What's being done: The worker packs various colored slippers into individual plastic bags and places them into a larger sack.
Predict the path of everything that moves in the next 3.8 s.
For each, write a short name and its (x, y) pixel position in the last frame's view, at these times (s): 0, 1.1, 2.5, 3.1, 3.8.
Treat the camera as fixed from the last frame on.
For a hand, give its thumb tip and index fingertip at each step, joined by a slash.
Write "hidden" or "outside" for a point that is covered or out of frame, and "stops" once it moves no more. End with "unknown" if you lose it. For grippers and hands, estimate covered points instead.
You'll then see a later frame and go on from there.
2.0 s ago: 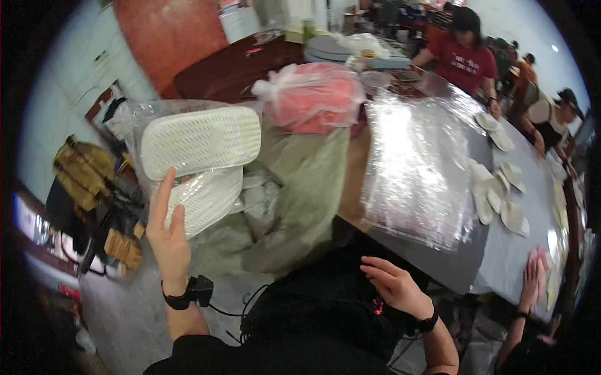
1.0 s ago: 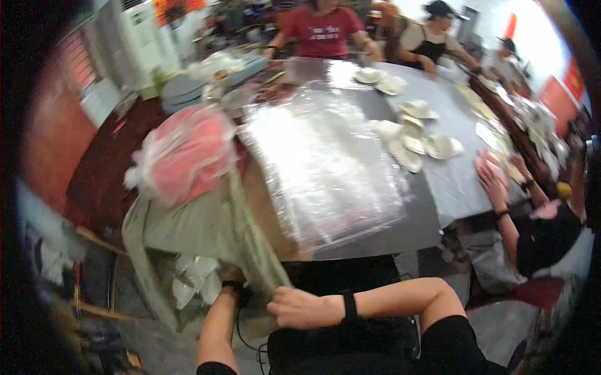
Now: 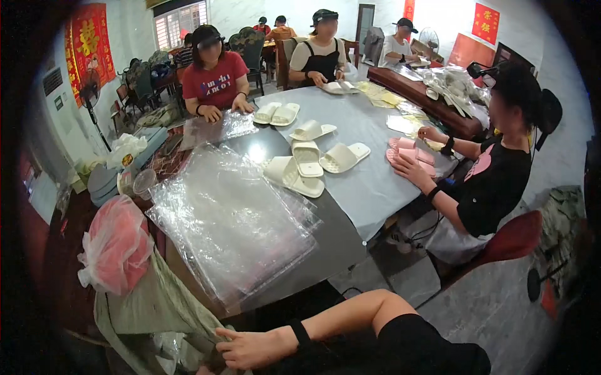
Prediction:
green woven sack: (155, 314) (176, 325) (159, 321) stops
pair of white slippers: (329, 144) (329, 144) (329, 144) (316, 149) (332, 200)
left hand: (186, 360)/(170, 350) (199, 356)/(192, 341) (264, 299)/(250, 274) (261, 299)/(250, 274) (262, 290)/(251, 270)
right hand: (240, 365)/(237, 360) (267, 342)/(260, 341) (338, 134)/(336, 126) (319, 143)/(320, 145) (352, 202)/(348, 198)

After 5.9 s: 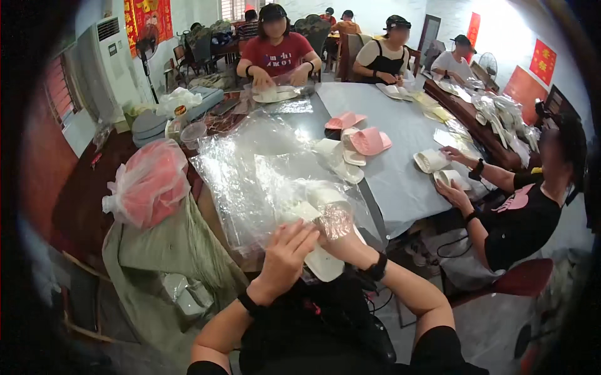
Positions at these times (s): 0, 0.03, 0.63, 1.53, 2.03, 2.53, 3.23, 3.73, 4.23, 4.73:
pair of white slippers: (317, 225) (317, 222) (313, 195) (320, 200) (320, 200) (320, 200) (312, 217) (234, 278) (141, 298) (139, 299)
clear plastic bag: (305, 202) (305, 200) (304, 211) (315, 222) (311, 229) (307, 222) (319, 227) (296, 278) (157, 288) (141, 292)
left hand: (304, 247)/(312, 231) (306, 248)/(315, 232) (289, 271)/(303, 251) (275, 280)/(305, 258) (280, 281)/(293, 265) (275, 260)/(271, 231) (311, 266)/(313, 234) (252, 318)/(239, 291) (164, 320)/(152, 313) (141, 300)/(137, 300)
right hand: (319, 236)/(320, 229) (317, 231)/(319, 222) (300, 212)/(300, 192) (388, 237)/(363, 223) (370, 248)/(362, 235) (360, 232)/(362, 213) (359, 246)/(353, 235) (321, 316)/(299, 292) (283, 305)/(273, 303) (319, 276)/(311, 277)

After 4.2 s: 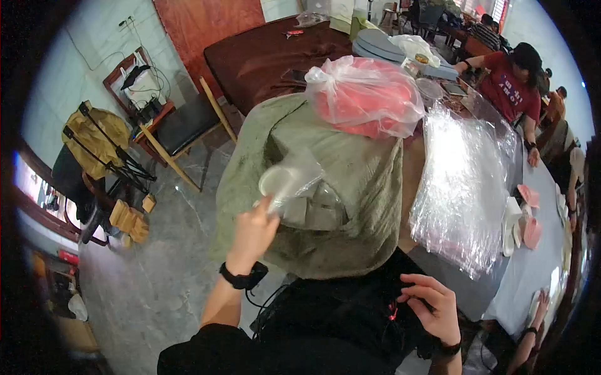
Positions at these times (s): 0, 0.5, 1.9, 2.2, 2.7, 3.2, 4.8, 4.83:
pair of white slippers: (285, 183) (263, 173) hidden hidden hidden hidden hidden hidden
clear plastic bag: (293, 180) (264, 164) hidden hidden hidden hidden hidden hidden
pair of pink slippers: (531, 216) (531, 216) (531, 216) (531, 216) (531, 216) (531, 216) (526, 236) (526, 238)
left hand: (277, 214)/(271, 197) (259, 173)/(255, 170) (348, 175)/(342, 167) (301, 177)/(294, 169) (260, 190)/(260, 173) (426, 253)/(451, 232) (424, 272)/(435, 250) (424, 271)/(436, 250)
right hand: (409, 300)/(406, 293) (441, 300)/(437, 295) (470, 288)/(482, 272) (463, 271)/(475, 256) (480, 287)/(500, 272) (515, 324)/(526, 317) (535, 234)/(533, 233) (536, 236)/(534, 235)

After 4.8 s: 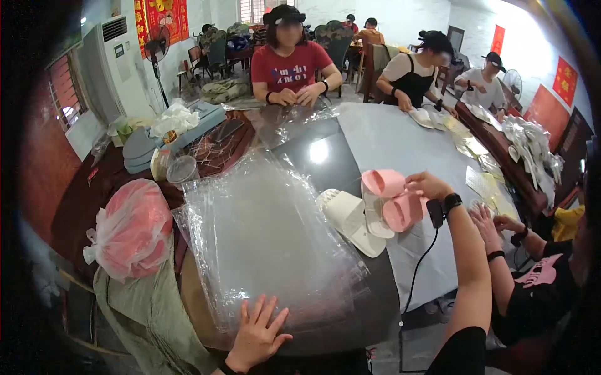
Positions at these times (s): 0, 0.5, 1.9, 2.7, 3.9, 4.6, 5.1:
pair of pink slippers: (396, 198) (406, 238) (396, 285) (378, 346) (291, 296) (289, 268) (300, 274)
clear plastic bag: (268, 244) (268, 244) (273, 245) (279, 260) (290, 287) (293, 273) (293, 279)
left hand: (292, 338)/(286, 314) (290, 326)/(286, 304) (292, 319)/(291, 301) (270, 314)/(272, 300) (309, 336)/(322, 319) (291, 336)/(281, 306) (293, 351)/(289, 316)
right hand: (406, 187)/(404, 187) (411, 230)/(410, 226) (398, 284)/(395, 280) (396, 348)/(393, 331) (295, 287)/(294, 273) (295, 278)/(292, 253) (344, 332)/(340, 316)

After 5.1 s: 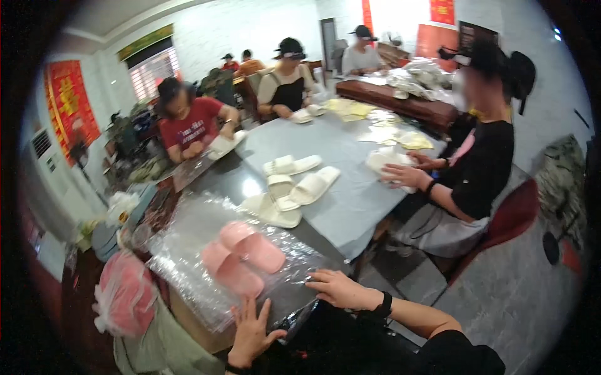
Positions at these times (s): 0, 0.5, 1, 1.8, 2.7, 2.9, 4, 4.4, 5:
pair of pink slippers: (242, 258) (242, 258) (242, 258) (242, 258) (242, 258) (242, 258) (260, 261) (258, 260) (124, 244)
clear plastic bag: (254, 272) (260, 269) (260, 274) (254, 269) (256, 272) (260, 271) (264, 277) (258, 267) (142, 233)
left hand: (286, 331)/(265, 302) (275, 334)/(270, 307) (253, 335)/(254, 325) (238, 320)/(221, 301) (241, 320)/(224, 305) (241, 317)/(227, 302) (239, 320)/(233, 315) (210, 305)/(208, 292) (146, 312)/(129, 297)
right hand: (319, 297)/(306, 285) (339, 261)/(309, 253) (330, 286)/(319, 283) (307, 279)/(303, 255) (307, 273)/(315, 267) (310, 270)/(319, 266) (308, 274)/(317, 267) (306, 248)/(296, 239) (189, 221)/(179, 210)

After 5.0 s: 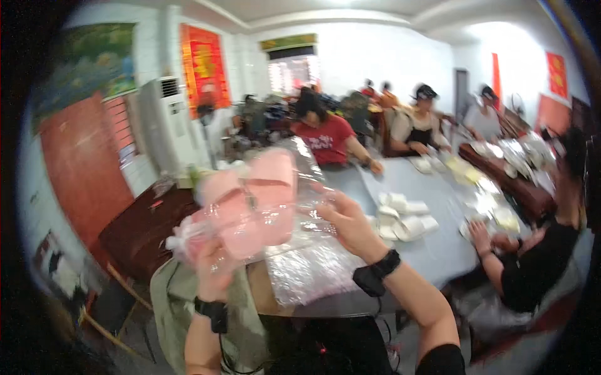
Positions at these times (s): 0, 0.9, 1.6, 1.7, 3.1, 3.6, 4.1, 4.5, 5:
green woven sack: (202, 314) (202, 314) (202, 314) (202, 314) (202, 314) (202, 314) (208, 323) (202, 325) (234, 298)
pair of pink slippers: (249, 202) (164, 335) hidden hidden hidden hidden hidden hidden hidden
clear plastic bag: (263, 202) (175, 327) hidden hidden hidden hidden hidden hidden hidden
left hand: (232, 256)/(224, 240) (176, 363)/(167, 351) unknown
right hand: (318, 207)/(311, 197) (308, 354)/(297, 348) (336, 345)/(332, 341) (341, 342)/(336, 339) (369, 334)/(367, 334) (358, 339)/(355, 332) (347, 333)/(341, 324) (348, 321)/(339, 315) (340, 332)/(335, 323)

